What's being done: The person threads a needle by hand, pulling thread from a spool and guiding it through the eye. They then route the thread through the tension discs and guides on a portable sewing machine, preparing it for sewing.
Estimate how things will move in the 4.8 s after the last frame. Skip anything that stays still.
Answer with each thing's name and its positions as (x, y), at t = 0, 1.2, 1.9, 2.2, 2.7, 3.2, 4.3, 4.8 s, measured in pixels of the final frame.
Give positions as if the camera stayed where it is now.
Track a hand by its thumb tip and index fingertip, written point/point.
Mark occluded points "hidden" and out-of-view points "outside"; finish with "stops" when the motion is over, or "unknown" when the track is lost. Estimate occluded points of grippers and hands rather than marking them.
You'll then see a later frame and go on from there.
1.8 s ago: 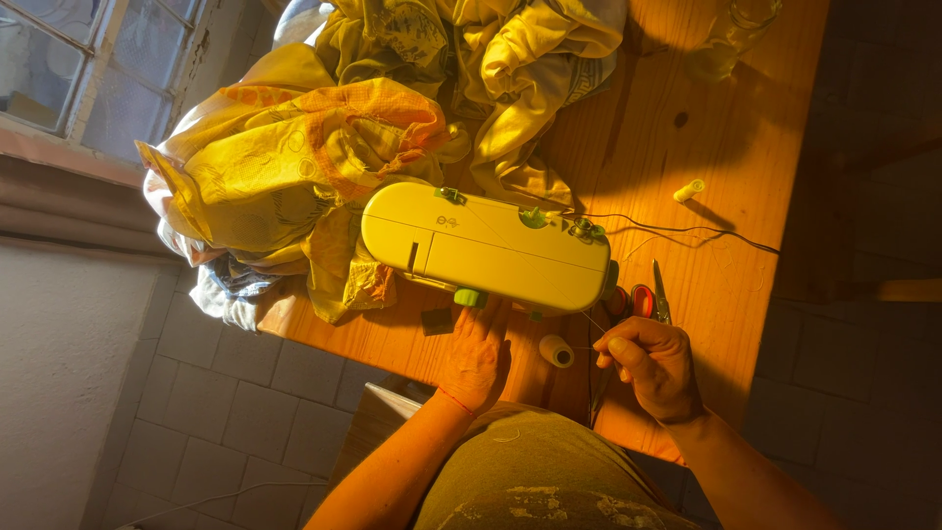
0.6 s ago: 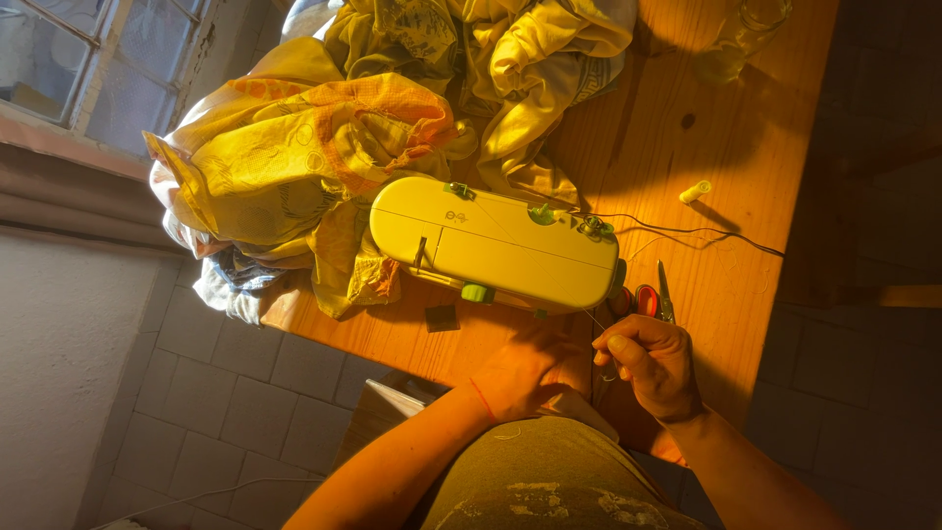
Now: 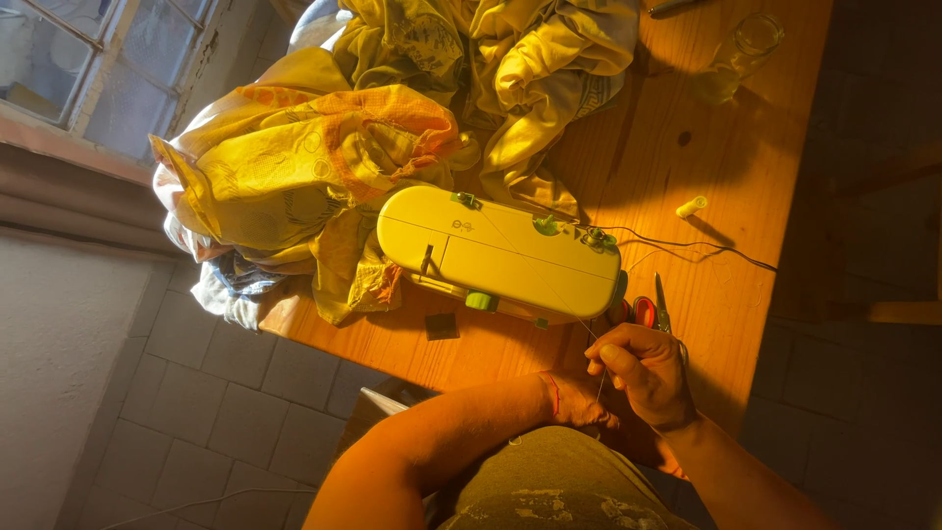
left hand: (593, 426)/(590, 414) (578, 407)/(585, 399) (583, 441)/(609, 424) (584, 420)/(595, 416) (578, 402)/(597, 376) (581, 402)/(577, 403) (562, 392)/(590, 370) (574, 390)/(589, 378)

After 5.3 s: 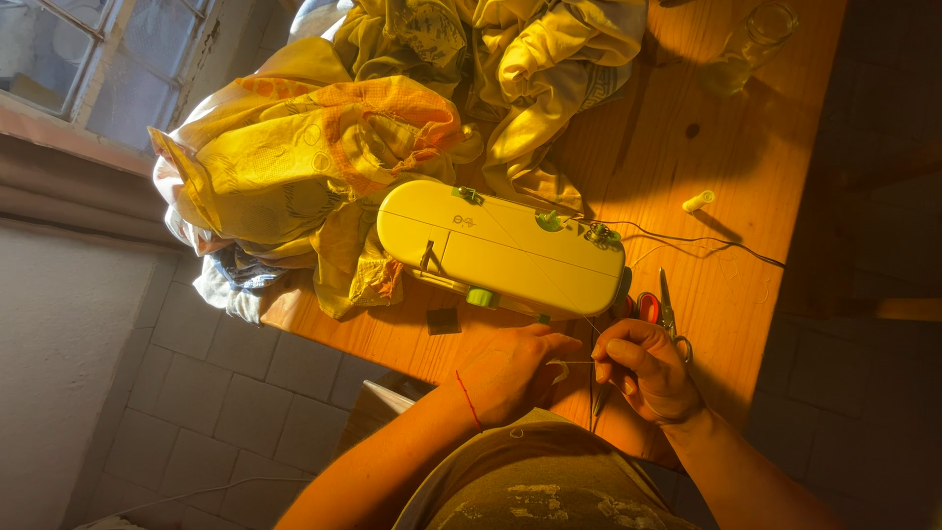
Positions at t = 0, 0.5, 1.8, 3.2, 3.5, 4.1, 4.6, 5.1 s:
pale yellow thread cone spool: hidden hidden (555, 376) (562, 374) (575, 388) (579, 390) (581, 384) (584, 376)
strand of pale thread: (592, 353) (591, 334) (590, 338) (582, 331) (581, 328) (584, 329) (572, 332) (589, 359)
left hand: (562, 368)/(575, 345) (594, 332)/(593, 330) (559, 342)/(558, 340) (553, 374)/(524, 391) (554, 370)/(531, 368) (577, 379)/(568, 388) (621, 375)/(627, 412) (608, 352)/(632, 346)
right hand: (610, 344)/(599, 355) (603, 346)/(592, 354) (603, 346)/(592, 356) (594, 342)/(584, 349) (593, 338)/(583, 347) (598, 335)/(585, 345) (595, 351)/(564, 353) (637, 418)/(608, 439)

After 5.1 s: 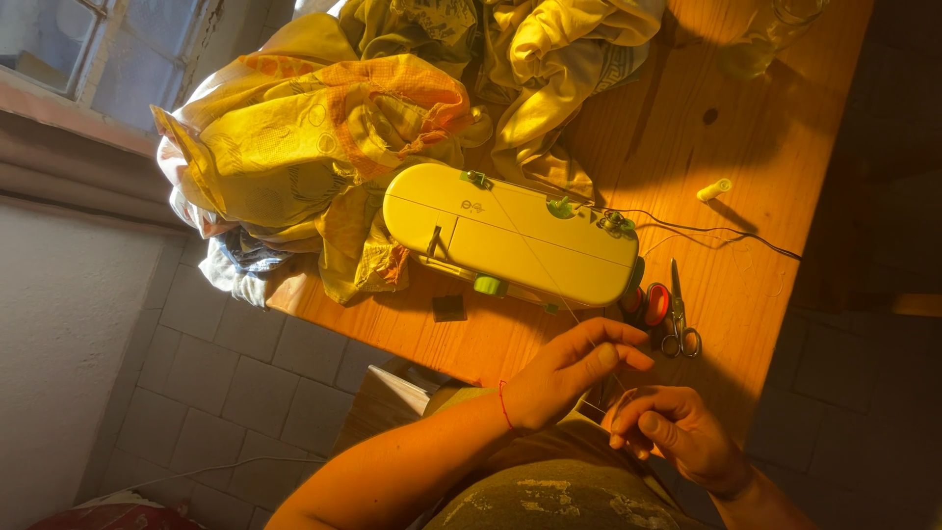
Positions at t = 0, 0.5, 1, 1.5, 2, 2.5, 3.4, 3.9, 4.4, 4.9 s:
strand of pale thread: (596, 353) (585, 345) (613, 352) (613, 350) (639, 331) (629, 359) (659, 336) (632, 364) (659, 365) (662, 329)
left hand: (616, 347)/(640, 340) (632, 425)/(634, 438) (631, 358)/(639, 367) (624, 400)/(646, 376) (636, 444)/(643, 454) (652, 449)/(670, 450) (631, 422)/(621, 422) (688, 452)/(682, 456) (645, 341)/(663, 350) (644, 398)/(665, 386)
right hand: (644, 415)/(614, 434) (645, 353)/(596, 346) (636, 398)/(615, 380) (660, 403)/(635, 415) (658, 367)/(640, 358) (663, 356)/(629, 358) (698, 384)/(675, 380) (687, 361)/(618, 364) (683, 412)/(661, 429) (701, 370)/(679, 376)

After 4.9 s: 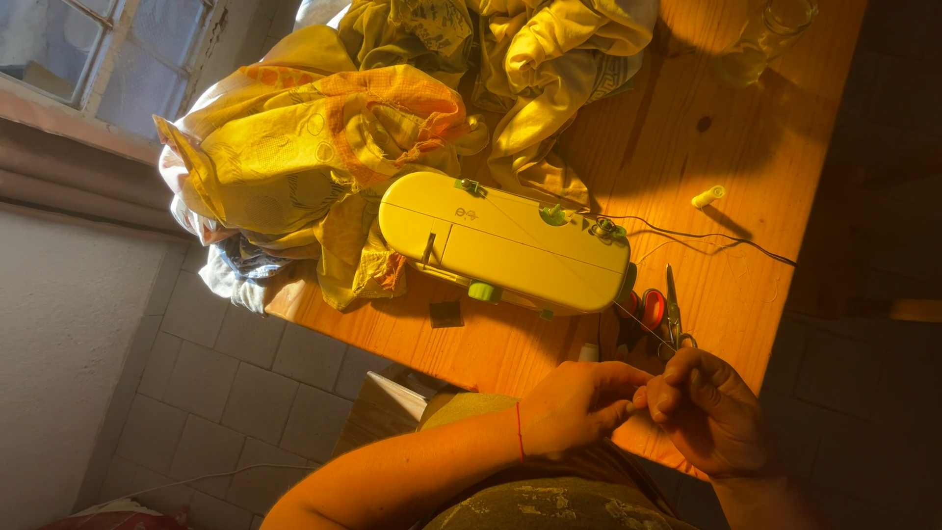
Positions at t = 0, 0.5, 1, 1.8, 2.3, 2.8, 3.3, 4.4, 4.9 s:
strand of pale thread: (655, 334) (647, 357) (646, 359) (632, 355) (608, 336) (633, 356) (606, 333) (642, 368) (609, 333)
left hand: (638, 403)/(658, 391) (629, 342)/(645, 337) (634, 344)/(639, 344) (616, 326)/(621, 331) (640, 366)/(652, 363) (616, 329)/(627, 324) (638, 364)/(648, 368) (629, 342)/(637, 337) (641, 367)/(648, 368)
right hand: (694, 375)/(672, 381) (667, 382)/(648, 385) (661, 380)/(642, 384) (647, 389)/(632, 391) (652, 391)/(630, 384) (653, 391)/(639, 393) (653, 395)/(634, 401) (667, 398)/(646, 405) (663, 400)/(642, 409)

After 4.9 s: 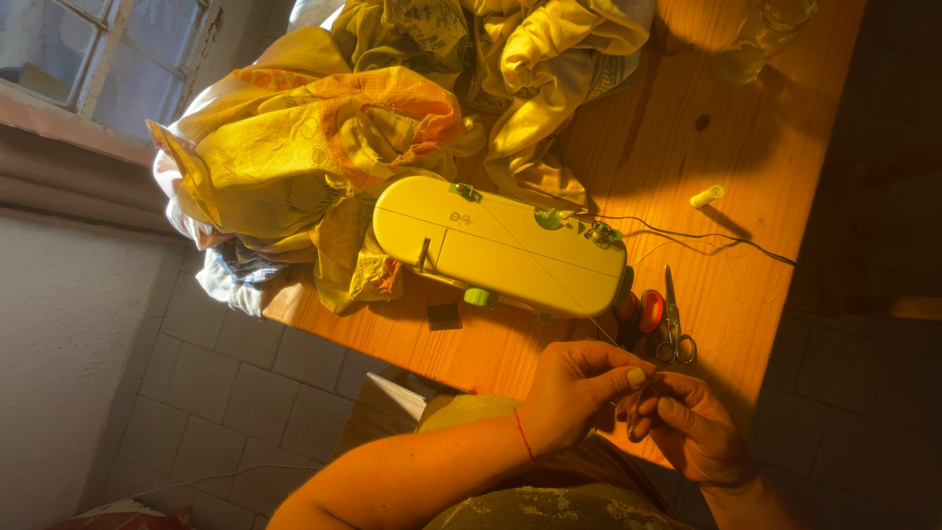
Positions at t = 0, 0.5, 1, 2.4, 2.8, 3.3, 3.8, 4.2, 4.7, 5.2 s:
strand of pale thread: (608, 336) (645, 373) (629, 362) (628, 357) (626, 354) (624, 355) (624, 356) (628, 361) stops
left hand: (640, 371)/(647, 372) (631, 348)/(638, 348) (524, 324)/(524, 315) (494, 177)/(482, 186) (489, 194)/(486, 192) (476, 156)/(480, 163) (504, 172)/(499, 171) (523, 161)/(496, 176) (513, 191)/(513, 196) (515, 292)/(499, 305)

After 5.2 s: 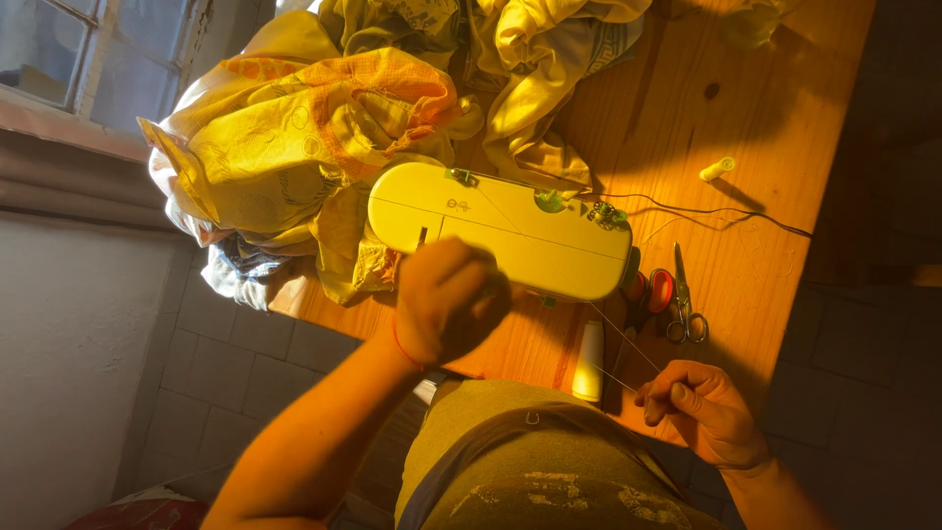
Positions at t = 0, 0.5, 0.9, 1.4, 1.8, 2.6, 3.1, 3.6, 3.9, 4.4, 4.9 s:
pale yellow thread cone spool: (589, 362) (589, 362) (589, 362) (545, 350) (567, 348) (555, 347) stops
strand of pale thread: (634, 347) (629, 345) (620, 338) (597, 331) (597, 345) (619, 367) (624, 388) (622, 384) (624, 382) (636, 361) (644, 330)
left hand: (511, 279)/(496, 292) (530, 312)/(505, 294) (534, 351)/(541, 347) (535, 378)/(546, 366) (557, 370)/(538, 344) (519, 379)/(521, 329) (545, 299)/(513, 270) (542, 290)/(527, 272) (546, 294)/(525, 273) (530, 297)/(525, 275) (555, 320)/(557, 319)
right hand: (674, 388)/(656, 397) (660, 381)/(645, 391) (643, 370)/(623, 381) (633, 361)/(617, 375) (624, 383)/(610, 394) (644, 423)/(632, 438) (656, 443)/(644, 454) (651, 440)/(639, 448) (657, 439)/(642, 449) (669, 410)/(656, 421) (675, 369)/(660, 377)

